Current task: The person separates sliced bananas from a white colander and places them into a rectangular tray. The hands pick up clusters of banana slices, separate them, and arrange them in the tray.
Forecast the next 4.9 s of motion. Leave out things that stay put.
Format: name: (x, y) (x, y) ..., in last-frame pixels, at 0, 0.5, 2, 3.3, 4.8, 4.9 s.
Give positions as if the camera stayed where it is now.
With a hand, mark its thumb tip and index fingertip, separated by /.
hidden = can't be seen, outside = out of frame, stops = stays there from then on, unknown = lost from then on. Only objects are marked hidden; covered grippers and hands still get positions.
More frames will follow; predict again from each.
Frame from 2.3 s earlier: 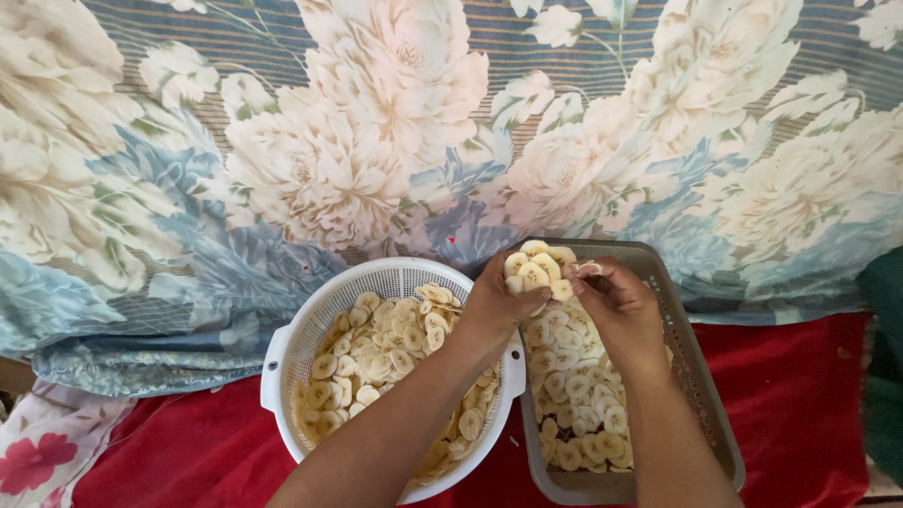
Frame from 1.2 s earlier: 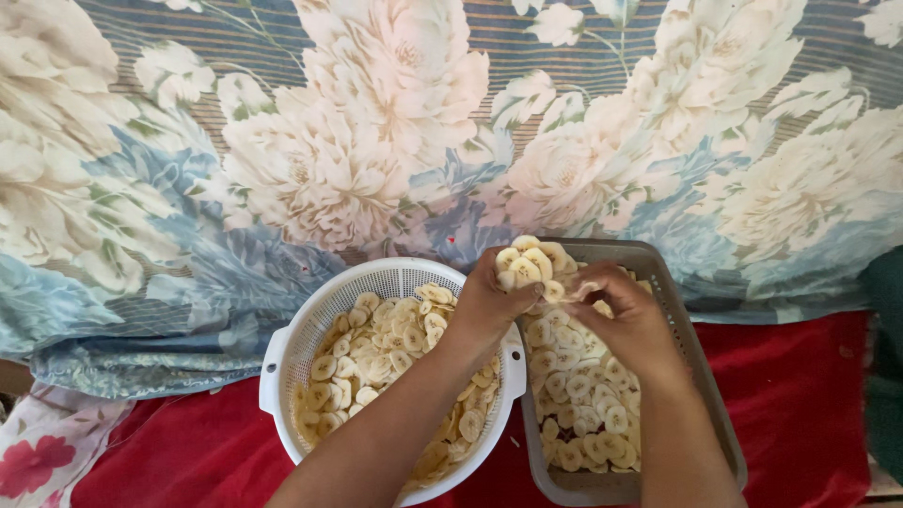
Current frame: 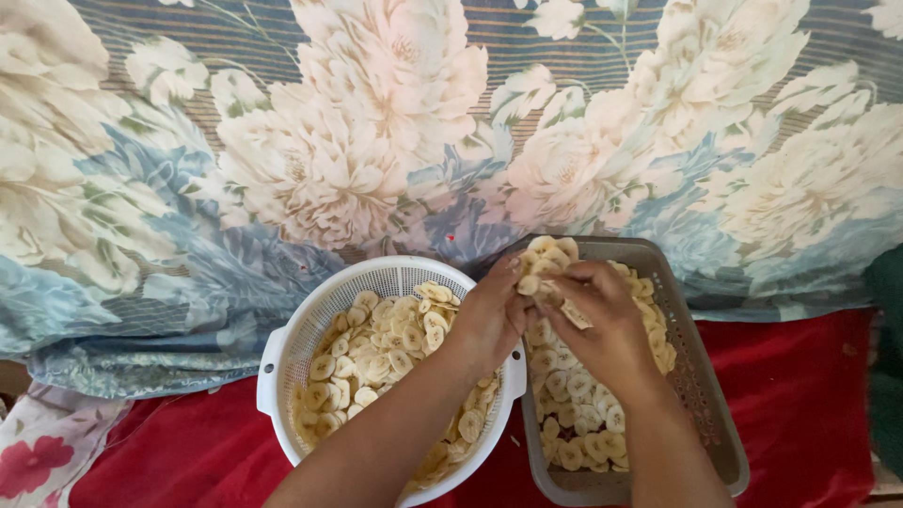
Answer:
left hand: (514, 258)/(543, 253) (512, 255)/(539, 250) (525, 276)/(532, 254) stops
right hand: (545, 310)/(543, 282) (547, 321)/(530, 284) (598, 278)/(608, 267) (570, 289)/(569, 278) (579, 290)/(582, 275) (559, 300)/(560, 274)

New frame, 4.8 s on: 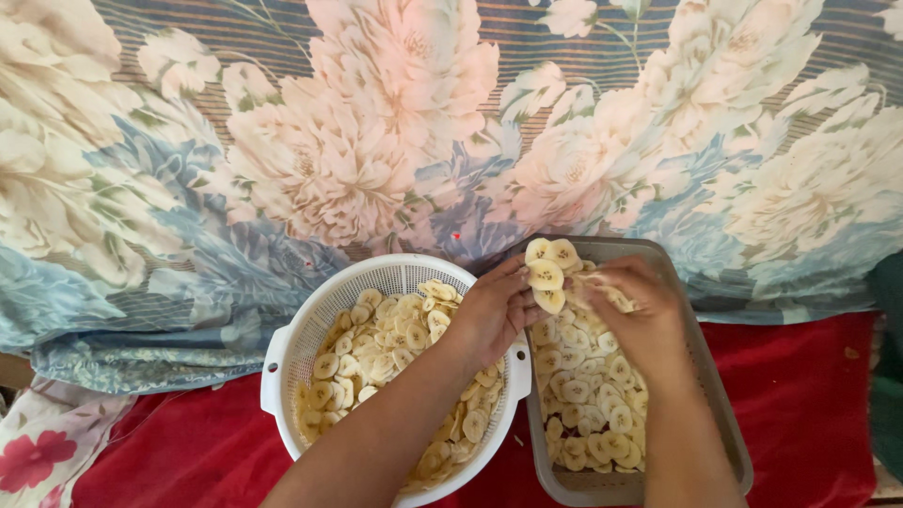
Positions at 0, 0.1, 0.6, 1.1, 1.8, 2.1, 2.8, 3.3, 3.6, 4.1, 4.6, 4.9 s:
cluster of banana slices: (549, 271) (555, 272) (546, 278) (548, 283) (542, 288) (551, 297) (535, 281) (533, 290) (536, 289) (557, 294) (561, 304) (569, 300)
left hand: (526, 271)/(547, 255) (530, 271)/(554, 259) (535, 275)/(549, 263) (550, 290)/(557, 271) (537, 283)/(547, 273) (557, 311)/(553, 283) (527, 283)/(524, 252) (535, 287)/(532, 257) (535, 288)/(538, 264) (550, 303)/(551, 262) (555, 307)/(550, 256) (548, 297)/(550, 258)
right hand: (584, 291)/(587, 277) (564, 301)/(565, 276) (625, 269)/(620, 260) (573, 290)/(570, 271) (612, 269)/(610, 258) (569, 290)/(569, 278) (627, 268)/(641, 253) (554, 303)/(552, 285) (608, 274)/(606, 265) (580, 296)/(579, 282) (581, 301)/(576, 276) (586, 295)/(585, 283)

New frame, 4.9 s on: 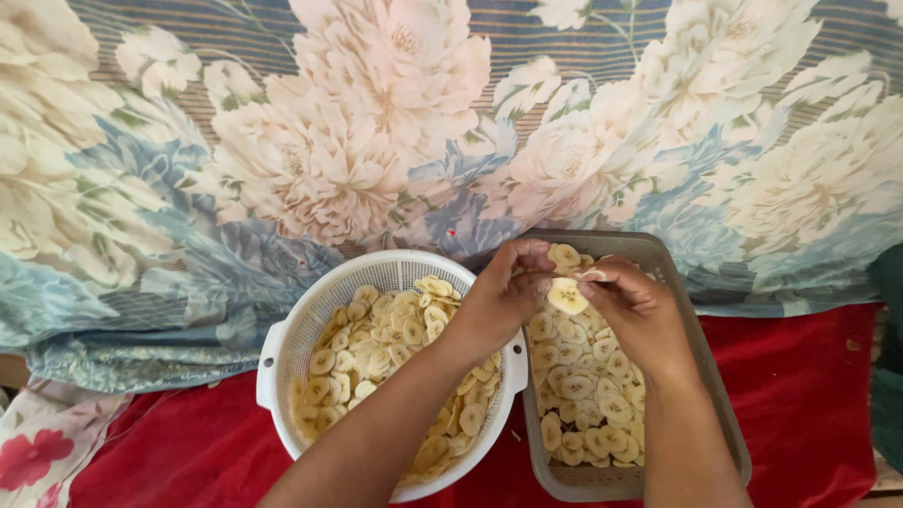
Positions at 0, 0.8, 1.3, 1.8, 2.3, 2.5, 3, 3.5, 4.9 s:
cluster of banana slices: hidden hidden hidden (425, 307) (412, 297) (442, 282) (515, 266) (529, 277) (513, 265)
left hand: (546, 292)/(547, 253) (412, 324)/(390, 298) (427, 332)/(407, 298) (433, 327)/(421, 298) (408, 280)/(417, 262) (433, 263)/(444, 249) (506, 269)/(505, 230) (522, 291)/(527, 240) (499, 270)/(509, 228)
right hand: (584, 289)/(583, 277) (628, 271)/(625, 256) (616, 279)/(612, 264) (611, 278)/(609, 264) (591, 285)/(588, 269) (539, 312)/(535, 289) (568, 292)/(563, 281) (557, 308)/(562, 274) (520, 344)/(505, 320)

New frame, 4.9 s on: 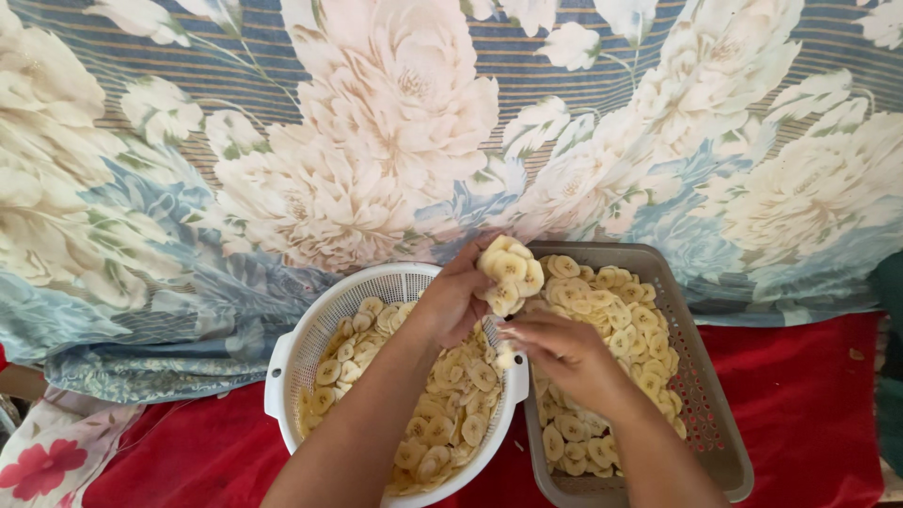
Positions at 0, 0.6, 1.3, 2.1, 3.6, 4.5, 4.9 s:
cluster of banana slices: (509, 274) (524, 305) (528, 304) (531, 294) (508, 274) (527, 288) (529, 293)
left hand: (495, 280)/(506, 237) (516, 310)/(535, 267) (526, 323)/(541, 266) (526, 313)/(528, 255) (497, 272)/(504, 240) (515, 300)/(524, 250) (516, 301)/(523, 256)
right hand: (516, 352)/(501, 329) (536, 312)/(543, 287) (544, 313)/(549, 280) (618, 293)/(619, 285) (605, 314)/(605, 304) (532, 319)/(542, 292) (531, 324)/(548, 301)

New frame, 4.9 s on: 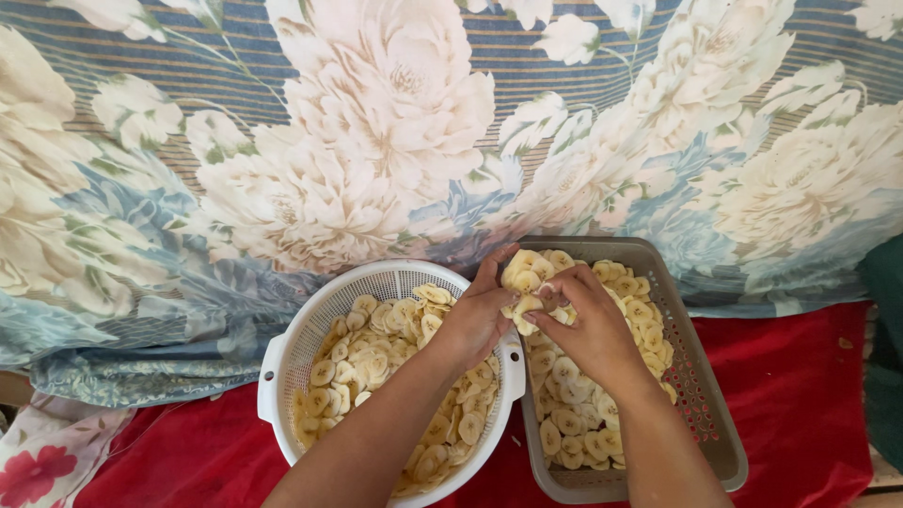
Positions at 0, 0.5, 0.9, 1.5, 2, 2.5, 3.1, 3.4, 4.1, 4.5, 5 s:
left hand: (514, 295)/(519, 249) (507, 281)/(505, 237) (522, 290)/(520, 246) (519, 301)/(518, 240) (524, 306)/(526, 246) (516, 293)/(510, 237) (526, 300)/(521, 238) (518, 282)/(509, 235) (540, 305)/(536, 259) (519, 289)/(517, 242) (532, 305)/(536, 252)
right hand: (529, 318)/(546, 294) (598, 289)/(603, 281) (547, 308)/(555, 295) (591, 302)/(602, 321) (545, 297)/(547, 282) (644, 265)/(641, 261) (552, 293)/(565, 274) (610, 275)/(608, 279) (557, 288)/(567, 269) (638, 264)/(630, 255) (549, 305)/(556, 277)

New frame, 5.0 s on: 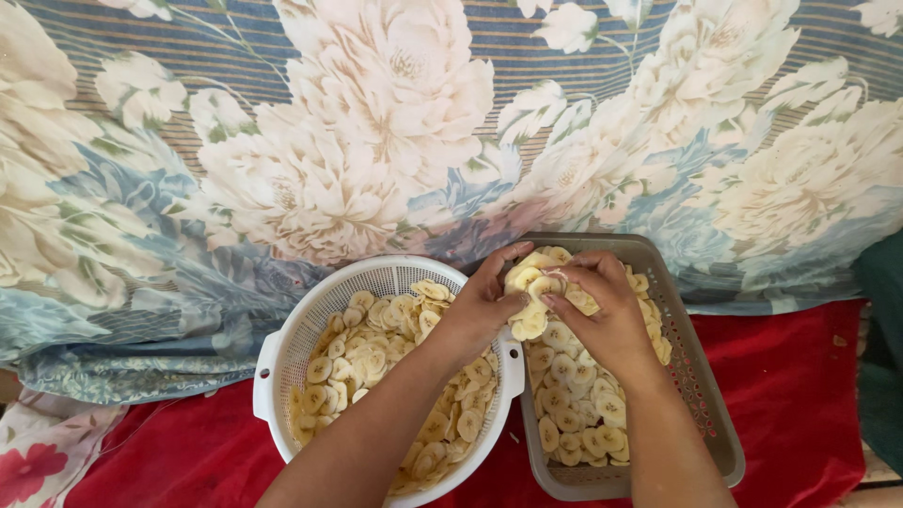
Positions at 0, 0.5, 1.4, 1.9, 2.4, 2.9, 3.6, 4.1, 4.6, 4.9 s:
cluster of banana slices: (532, 292) (518, 278) (517, 279) (532, 302) (515, 273) (523, 271) (515, 266) (526, 279) (515, 273) (509, 267)
left hand: (528, 300)/(531, 248) (508, 284)/(508, 238) (508, 287)/(511, 235) (524, 311)/(537, 253) (497, 280)/(507, 231) (508, 279)/(514, 235) (502, 281)/(498, 222) (512, 293)/(515, 238) (508, 294)/(499, 230) (505, 288)/(491, 225)
right hand: (545, 300)/(552, 271) (590, 286)/(598, 280) (603, 276)/(608, 269) (540, 301)/(545, 279) (590, 268)/(598, 264) (521, 313)/(530, 285) (558, 289)/(565, 267) (528, 309)/(543, 294) (572, 287)/(577, 281) (534, 314)/(534, 289)

